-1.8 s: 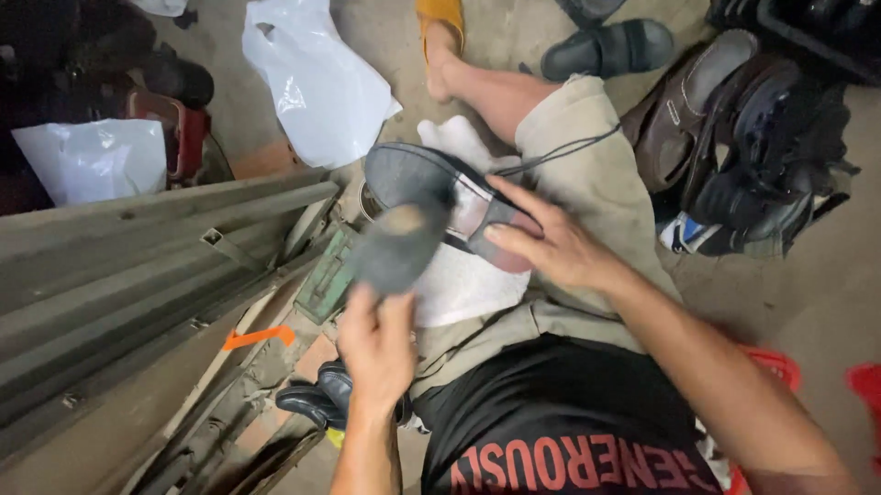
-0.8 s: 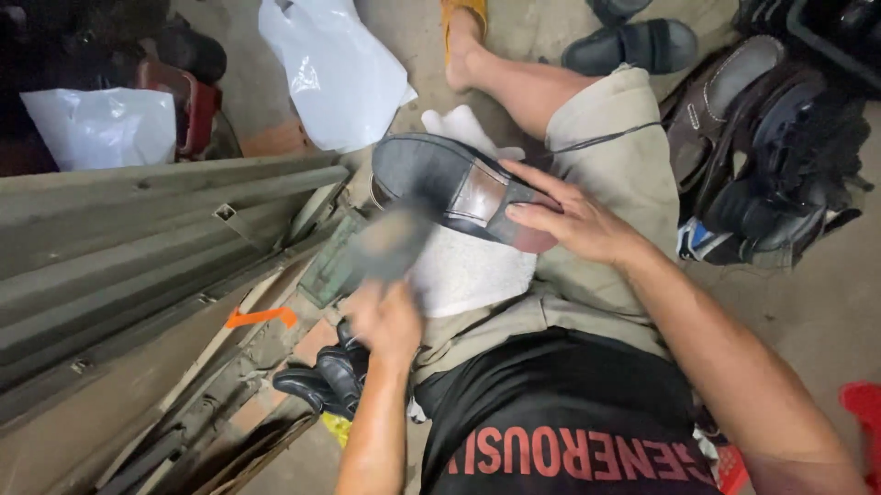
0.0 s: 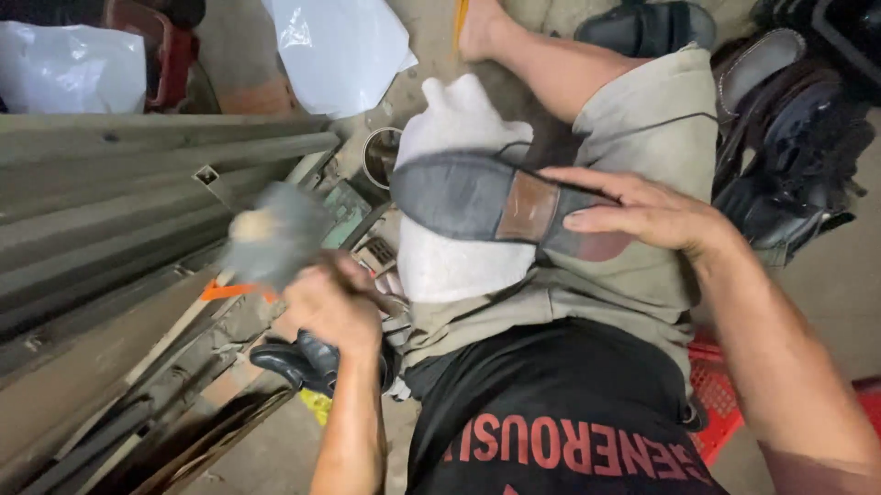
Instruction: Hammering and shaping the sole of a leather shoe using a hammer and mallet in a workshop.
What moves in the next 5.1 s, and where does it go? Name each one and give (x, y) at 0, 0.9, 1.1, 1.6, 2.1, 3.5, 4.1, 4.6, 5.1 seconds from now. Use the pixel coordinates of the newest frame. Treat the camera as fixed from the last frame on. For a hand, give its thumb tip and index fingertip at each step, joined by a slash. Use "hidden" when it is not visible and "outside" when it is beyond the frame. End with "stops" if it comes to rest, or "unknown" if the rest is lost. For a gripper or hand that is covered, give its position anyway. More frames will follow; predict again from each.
black rubber mallet with wooden handle: (275, 237) (397, 231) (315, 272) (435, 249) (419, 192) (365, 254) (335, 195) (338, 178) (380, 190)
black leather shoe with red heel patch: (512, 203) (509, 176) (510, 147) (499, 139) (476, 169) (473, 198) (479, 196) (479, 222) (501, 230)
left hand: (328, 247)/(359, 280) (393, 267)/(405, 275) (368, 286)/(380, 309) (411, 276)/(419, 279) (394, 246)/(396, 245) (378, 277)/(380, 308) (369, 237)/(368, 252) (319, 230)/(341, 239) (345, 248)/(364, 269)
right hand: (567, 226)/(541, 173) (552, 168)/(564, 177) (546, 108)/(578, 114) (498, 66)/(522, 14) (450, 115)/(459, 51) (461, 162)/(454, 111) (472, 163)/(451, 119) (449, 170)/(441, 126) (462, 190)/(452, 149)

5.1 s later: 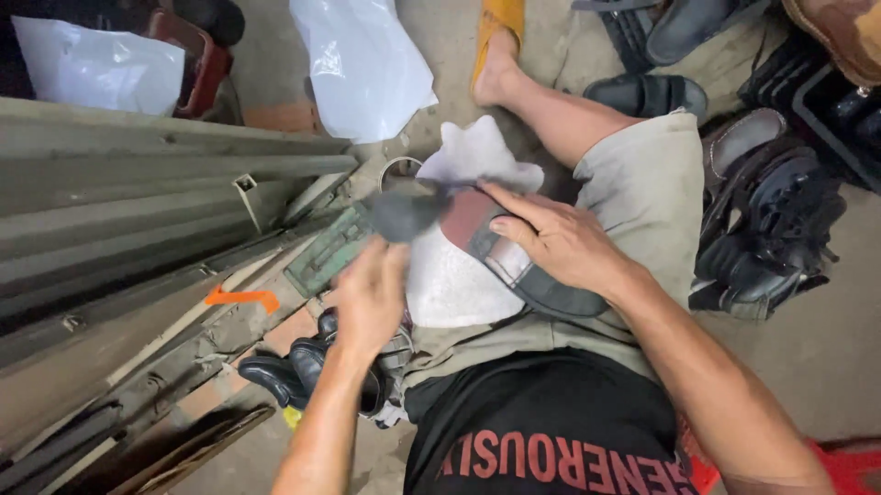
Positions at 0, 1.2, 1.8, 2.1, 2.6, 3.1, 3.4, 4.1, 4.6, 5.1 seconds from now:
black rubber mallet with wooden handle: (409, 212) (444, 191) (463, 195) (465, 207) (443, 231) (439, 246) (412, 224) (386, 218) (437, 206) (448, 259)
black leather shoe with red heel patch: (520, 257) (521, 236) (507, 233) (504, 235) (498, 228) (515, 238) (514, 234) (508, 236) (506, 226) (503, 224)
left hand: (371, 262)/(384, 284) (422, 240)/(427, 258) (450, 232)/(433, 204) (449, 240)/(437, 211) (431, 266)/(423, 239) (417, 286)/(425, 274) (399, 262)/(398, 241) (389, 248)/(400, 248) (424, 259)/(421, 232) (434, 292)/(436, 268)
right hand: (491, 218)/(481, 181) (501, 220)/(518, 170) (509, 240)/(526, 209) (502, 240)/(521, 211) (502, 238)/(521, 212) (525, 245)/(537, 219) (528, 241)/(534, 215) (521, 244)/(527, 212) (522, 235)/(528, 203) (520, 235)/(524, 201)

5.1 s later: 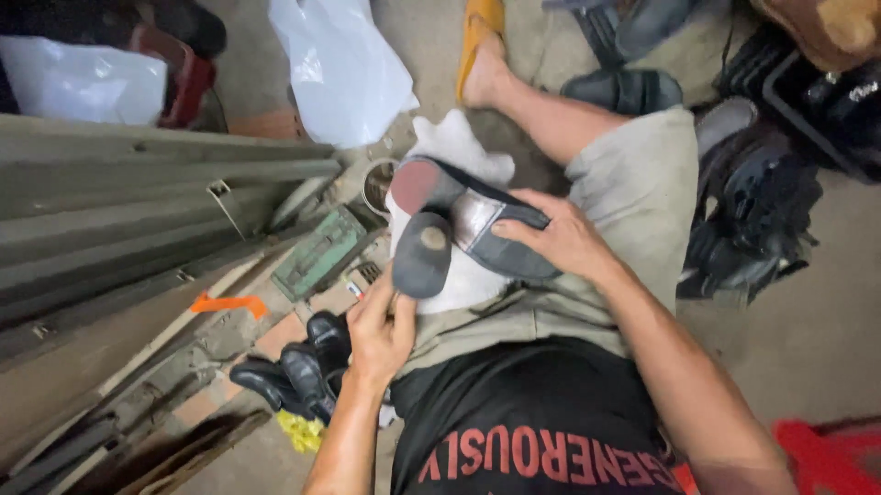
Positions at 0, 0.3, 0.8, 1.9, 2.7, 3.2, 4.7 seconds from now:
black rubber mallet with wooden handle: (423, 254) (371, 253) (381, 190) (444, 181) (465, 180) (439, 201) (350, 175)
black leather shoe with red heel patch: (479, 220) (483, 220) (469, 219) (464, 223) (454, 210) (465, 208) (451, 174)
left hand: (410, 287)/(412, 263) (381, 286)/(375, 316) (367, 231)/(372, 219) (432, 217)/(434, 219) (443, 209)/(437, 214) (436, 230)/(431, 215) (366, 209)/(378, 214)
right hand: (496, 229)/(500, 197) (501, 228)/(505, 195) (479, 232)/(492, 197) (476, 232)/(490, 199) (473, 229)/(490, 204) (484, 236)/(500, 212) (447, 192)/(471, 144)

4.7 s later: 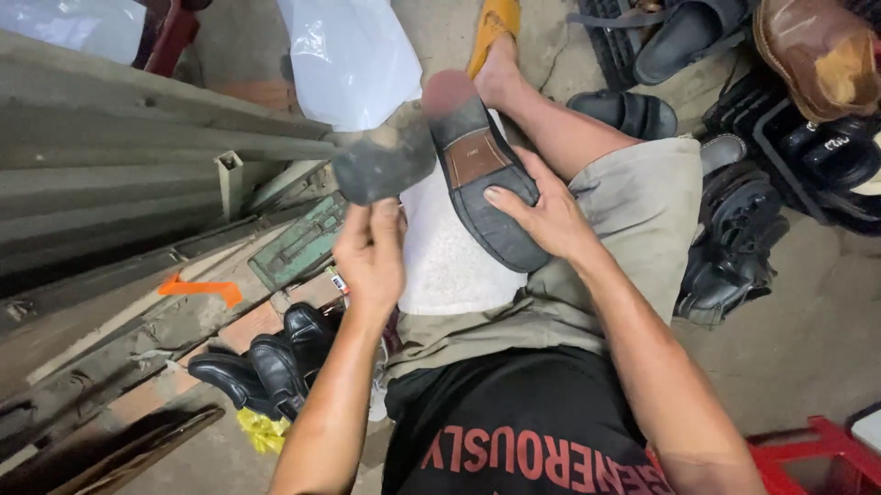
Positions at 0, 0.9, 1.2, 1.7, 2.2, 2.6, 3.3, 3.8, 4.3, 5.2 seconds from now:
black rubber mallet with wooden handle: (384, 162) (446, 212) (396, 187) (442, 230) (398, 203) (434, 230) (433, 242) (379, 226) (401, 225) (413, 218)
black leather shoe with red heel patch: (485, 173) (488, 149) (503, 148) (506, 169) (525, 160) (522, 170) (514, 170) (525, 214) (506, 234) (469, 182)
left hand: (398, 200)/(408, 206) (429, 246)/(424, 244) (391, 236)/(402, 236) (439, 258)/(435, 244) (391, 251)/(390, 241) (420, 263)/(411, 262) (421, 271)/(414, 252) (388, 264)/(389, 282) (395, 257)/(399, 266) (410, 253)/(414, 256)
right hand: (482, 192)/(506, 144) (483, 145)/(518, 138) (508, 170)/(511, 174) (502, 198)/(507, 213) (529, 122)/(526, 135) (560, 151)/(547, 158) (576, 111)/(566, 122) (589, 217)/(590, 195) (550, 263)/(554, 223) (503, 203)/(514, 168)

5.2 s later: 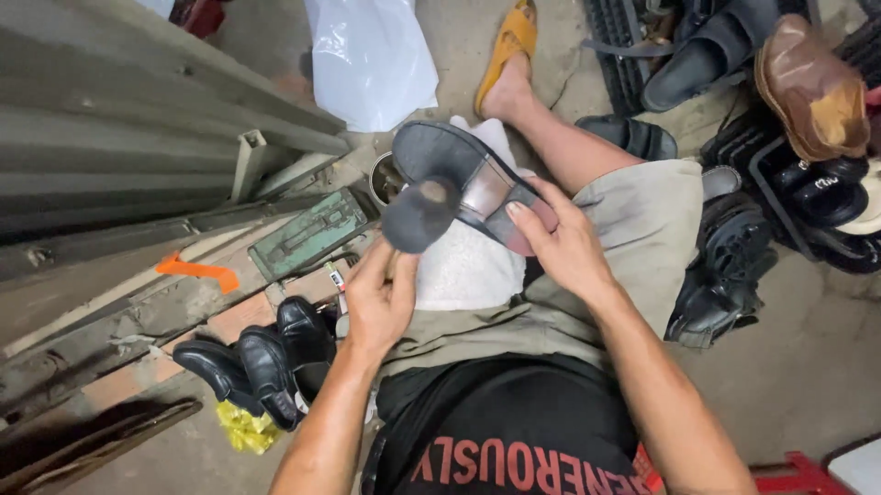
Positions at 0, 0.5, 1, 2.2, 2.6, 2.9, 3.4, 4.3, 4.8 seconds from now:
black rubber mallet with wooden handle: (420, 214) (447, 223) (438, 195) (468, 189) (468, 160) (446, 146) (417, 145) (327, 172) (397, 161)
black leather shoe with red heel patch: (476, 184) (469, 188) (474, 172) (475, 212) (492, 220) (500, 226) (511, 237) (511, 247) (471, 173)
left hand: (414, 248)/(417, 252) (439, 246)/(430, 222) (427, 235)/(426, 228) (458, 218)/(446, 192) (461, 198)/(459, 182) (442, 191)/(445, 184) (407, 184)/(411, 178) (348, 214)/(366, 231) (397, 206)/(402, 211)
right hand: (508, 206)/(519, 175) (503, 213)/(514, 185) (507, 195)/(509, 167) (513, 231)/(510, 202) (532, 239)/(527, 207) (545, 250)/(541, 219) (559, 270)/(556, 238) (558, 270)/(556, 243) (508, 187)/(507, 168)

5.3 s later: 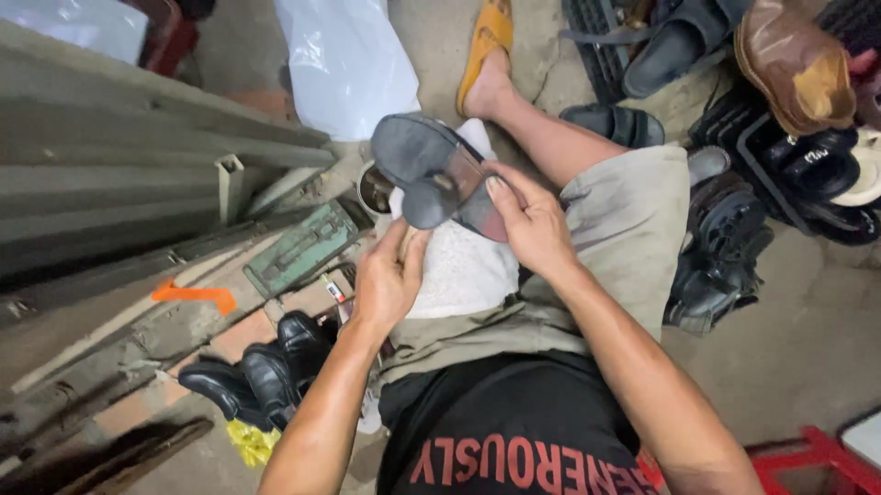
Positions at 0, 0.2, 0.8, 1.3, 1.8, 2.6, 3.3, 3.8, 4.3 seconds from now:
black rubber mallet with wooden handle: (429, 201) (399, 155) (438, 216) (432, 225) (449, 235) (383, 265) (378, 253) (397, 234) (426, 227)
black leather shoe with red heel patch: (447, 173) (446, 168) (453, 156) (458, 160) (449, 169) (494, 102) (507, 94) (540, 137) (508, 162)
left hand: (422, 235)/(420, 215) (392, 209)/(395, 199) (426, 249)/(431, 241) (417, 260)/(421, 259) (432, 272)/(440, 251) (405, 282)/(405, 288) (394, 301)/(384, 321) (400, 280)/(400, 309) (406, 258)/(415, 259)
right hand: (486, 177)/(483, 161) (481, 164)/(472, 144) (491, 172)/(488, 143) (487, 180)/(495, 158) (446, 165)/(475, 147) (503, 117)/(508, 108) (511, 130)/(524, 103) (519, 149)/(522, 141) (495, 172)/(500, 176)

